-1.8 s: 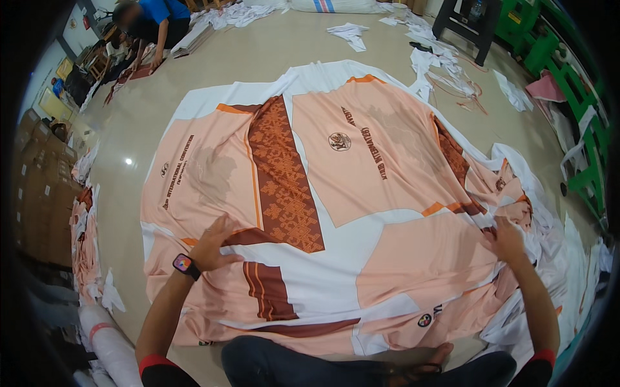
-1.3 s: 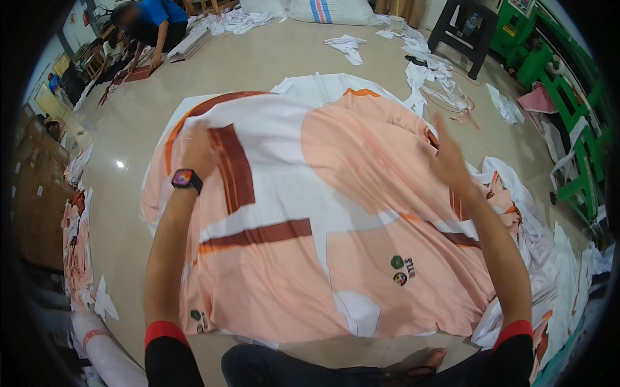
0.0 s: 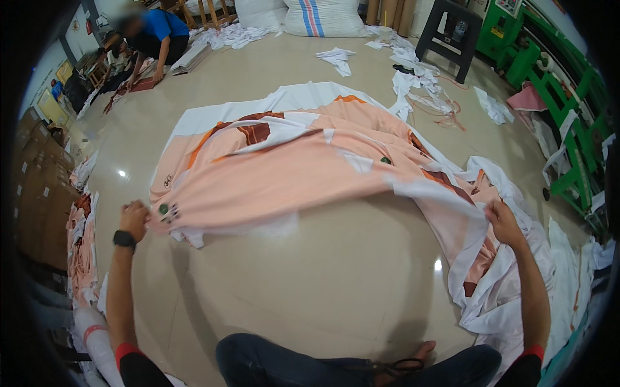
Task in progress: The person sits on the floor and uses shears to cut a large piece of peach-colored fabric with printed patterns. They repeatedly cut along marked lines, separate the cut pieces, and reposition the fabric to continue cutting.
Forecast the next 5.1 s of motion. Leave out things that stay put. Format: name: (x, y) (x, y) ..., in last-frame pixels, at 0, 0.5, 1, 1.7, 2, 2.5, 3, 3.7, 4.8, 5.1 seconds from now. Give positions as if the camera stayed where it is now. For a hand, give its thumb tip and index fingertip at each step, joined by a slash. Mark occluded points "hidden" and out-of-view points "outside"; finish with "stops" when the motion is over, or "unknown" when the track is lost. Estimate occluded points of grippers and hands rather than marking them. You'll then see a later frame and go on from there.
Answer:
large peach printed fabric sheet: (325, 164) (313, 225) (323, 198) (319, 204) (313, 206) (303, 206) (290, 203) (287, 198) (298, 204) (316, 227)
black fabric shears: (397, 367) (397, 367) (397, 367) (400, 356) (359, 353) (339, 327) (338, 303) (337, 282) (373, 271) (395, 317)
left hand: (142, 221)/(146, 218) (237, 262)/(233, 229) (283, 249)/(269, 210) (320, 308)/(322, 299) (324, 307)/(325, 304) (324, 306)/(326, 303) (321, 308)/(322, 304) (320, 310)/(320, 303) (317, 294)/(292, 255) (332, 338)/(318, 325)
right hand: (488, 215)/(489, 214) (426, 272)/(426, 238) (400, 339)/(405, 330) (402, 372)/(401, 361) (360, 355)/(359, 364) (330, 336)/(339, 341) (329, 311)/(337, 318) (330, 282)/(338, 294) (371, 291)/(385, 272) (395, 339)/(412, 321)

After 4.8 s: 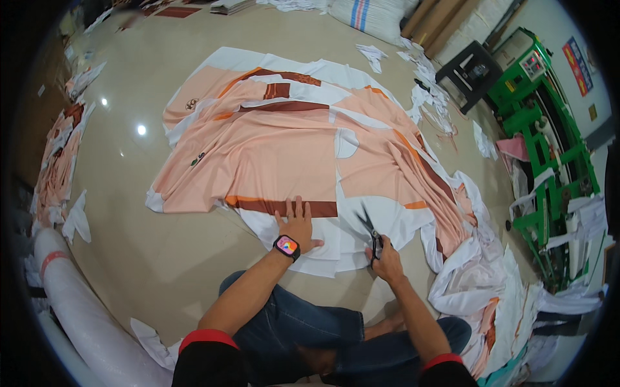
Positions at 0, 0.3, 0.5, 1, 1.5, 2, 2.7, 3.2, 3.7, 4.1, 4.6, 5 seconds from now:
large peach printed fabric sheet: (325, 160) (334, 184) (339, 187) (332, 189) (329, 187) (327, 185) (325, 183) (323, 179) (322, 178) stops
black fabric shears: (372, 233) (381, 279) (382, 279) (353, 293) (346, 269) (343, 253) (340, 239) (338, 225) (337, 208) (336, 194) (335, 181) (335, 168)
left hand: (319, 245)/(305, 204) (327, 289)/(313, 276) (335, 273)/(326, 268) (322, 272)/(324, 270) (324, 273)/(326, 272) (323, 272)/(325, 274) (322, 277)/(322, 277) (322, 274)/(323, 275) (323, 275)/(325, 276) (324, 276)/(325, 276) (332, 278)/(324, 276) (326, 278)/(325, 276)
right hand: (368, 249)/(382, 236) (381, 298)/(394, 285) (378, 300)/(391, 291) (351, 297)/(352, 307) (340, 276)/(344, 285) (341, 259)/(343, 272) (335, 243)/(338, 255) (334, 223)/(337, 240) (332, 204)/(334, 222) (333, 192)/(335, 211) (330, 176)/(334, 197) (333, 162)/(334, 185)

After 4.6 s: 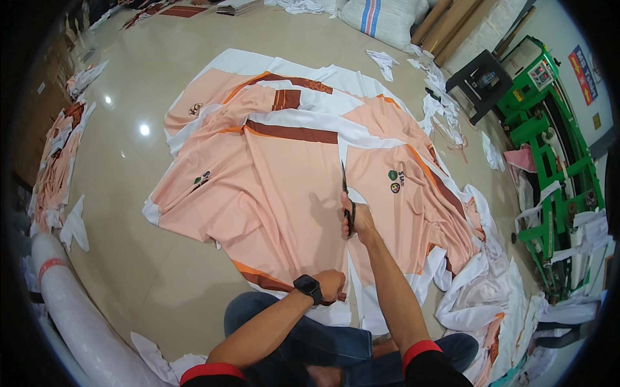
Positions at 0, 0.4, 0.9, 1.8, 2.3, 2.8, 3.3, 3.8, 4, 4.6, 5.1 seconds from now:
large peach printed fabric sheet: (331, 189) (332, 187) (331, 187) (338, 206) (336, 208) (339, 205) (336, 204) stops
black fabric shears: (347, 197) (348, 184) (346, 173) (391, 305) (375, 299) (354, 285) (351, 262) (346, 237) (345, 230) (340, 194) (376, 241)
left hand: (341, 296)/(332, 295) (334, 296)/(333, 295) (330, 298)/(333, 297) (330, 303)/(318, 293) (331, 276)/(319, 231) (333, 278)/(312, 228) unknown
right hand: (342, 193)/(345, 214) (346, 178)/(346, 201) (342, 169)/(345, 189) (393, 320)/(403, 306) (372, 309)/(373, 312) (352, 288)/(352, 299) (347, 268)/(349, 279) (340, 239)/(345, 254) (339, 229)/(343, 247) (331, 193)/(341, 209) (376, 257)/(386, 241)

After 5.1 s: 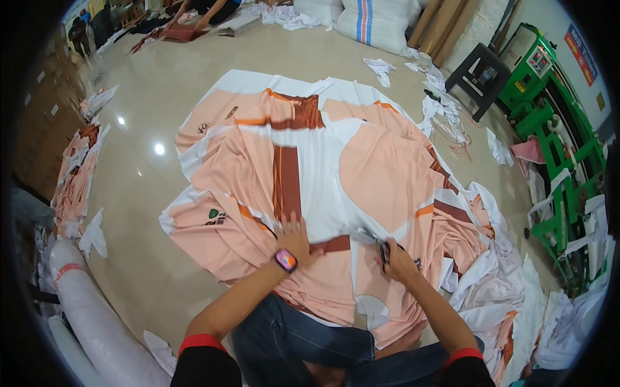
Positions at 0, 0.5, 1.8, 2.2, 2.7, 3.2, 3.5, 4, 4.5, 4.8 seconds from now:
large peach printed fabric sheet: (334, 205) (340, 203) (351, 221) (349, 219) (346, 219) (347, 218) (344, 217) (339, 218) (339, 212) (345, 216)
black fabric shears: (377, 243) (399, 265) (371, 311) (364, 297) (357, 272) (353, 249) (351, 240) (346, 216) (367, 232) (398, 253)
left hand: (319, 256)/(300, 223) (329, 252)/(316, 227) (347, 305)/(336, 255) (344, 303)/(335, 255) (345, 304)/(335, 256) (345, 304)/(335, 257) (343, 303)/(336, 258) (346, 306)/(336, 258) (332, 269)/(323, 238) (320, 258)/(291, 215)
right hand: (377, 259)/(387, 243) (399, 286)/(410, 271) (371, 316)/(373, 326) (358, 303)/(364, 311) (350, 277)/(359, 287) (348, 253)/(355, 266) (344, 240)/(352, 254) (340, 217)/(346, 233) (363, 243)/(375, 240) (398, 274)/(409, 257)

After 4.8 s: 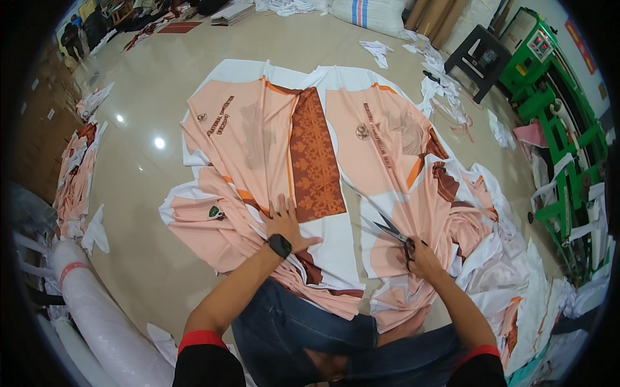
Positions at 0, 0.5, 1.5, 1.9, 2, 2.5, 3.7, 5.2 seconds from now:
large peach printed fabric sheet: (344, 198) (353, 208) (350, 207) (348, 207) (348, 206) (347, 206) (344, 201) (345, 184)
black fabric shears: (399, 236) (390, 268) (350, 232) (348, 227) (348, 226) (344, 215) (340, 179) (336, 157)
left hand: (319, 241)/(289, 199) (342, 229)/(325, 196) (327, 241)/(326, 203) (328, 234)/(325, 196) (330, 240)/(325, 201) (333, 248)/(326, 203) (332, 244)/(325, 202) (319, 161)/(313, 146)
right hand: (400, 257)/(411, 240) (384, 279)/(393, 276) (347, 236)/(354, 251) (343, 225)/(348, 242) (341, 225)/(347, 240) (337, 213)/(344, 230) (336, 174)/(341, 193) (331, 149)/(336, 168)

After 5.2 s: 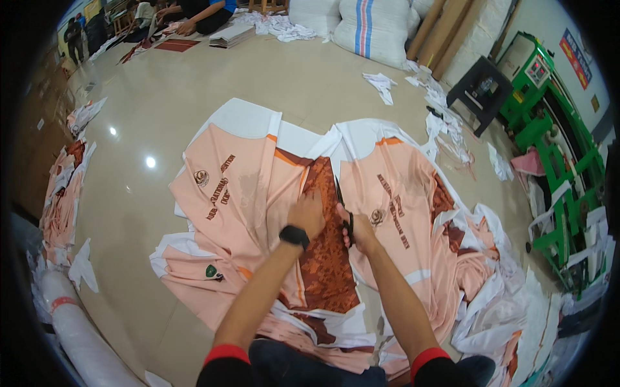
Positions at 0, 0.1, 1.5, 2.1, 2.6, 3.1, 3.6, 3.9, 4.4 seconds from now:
large peach printed fabric sheet: (354, 242) (357, 234) (351, 231) (343, 220) (328, 190) (316, 191) (378, 202) stops
black fabric shears: (344, 213) (343, 211) (333, 191) (329, 168) (324, 147) (314, 149) (384, 238) (417, 249) (450, 262)
peach and white cut fabric panel: hidden hidden hidden hidden hidden hidden (228, 248) (210, 265) (40, 165)
left hand: (324, 216)/(318, 199) (321, 196)/(313, 172) (327, 208)/(308, 177) (328, 209)/(309, 178) (322, 213)/(302, 177) (319, 216)/(302, 183) (241, 329)/(256, 307) (187, 279)/(197, 269) (102, 182)/(96, 169)
right hand: (339, 205)/(343, 224) (338, 205)/(342, 224) (326, 184)/(332, 203) (320, 160)/(330, 178) (309, 152)/(314, 161) (314, 147)/(321, 159) (394, 252)/(404, 263) (424, 262)/(434, 276) (457, 280)/(463, 293)

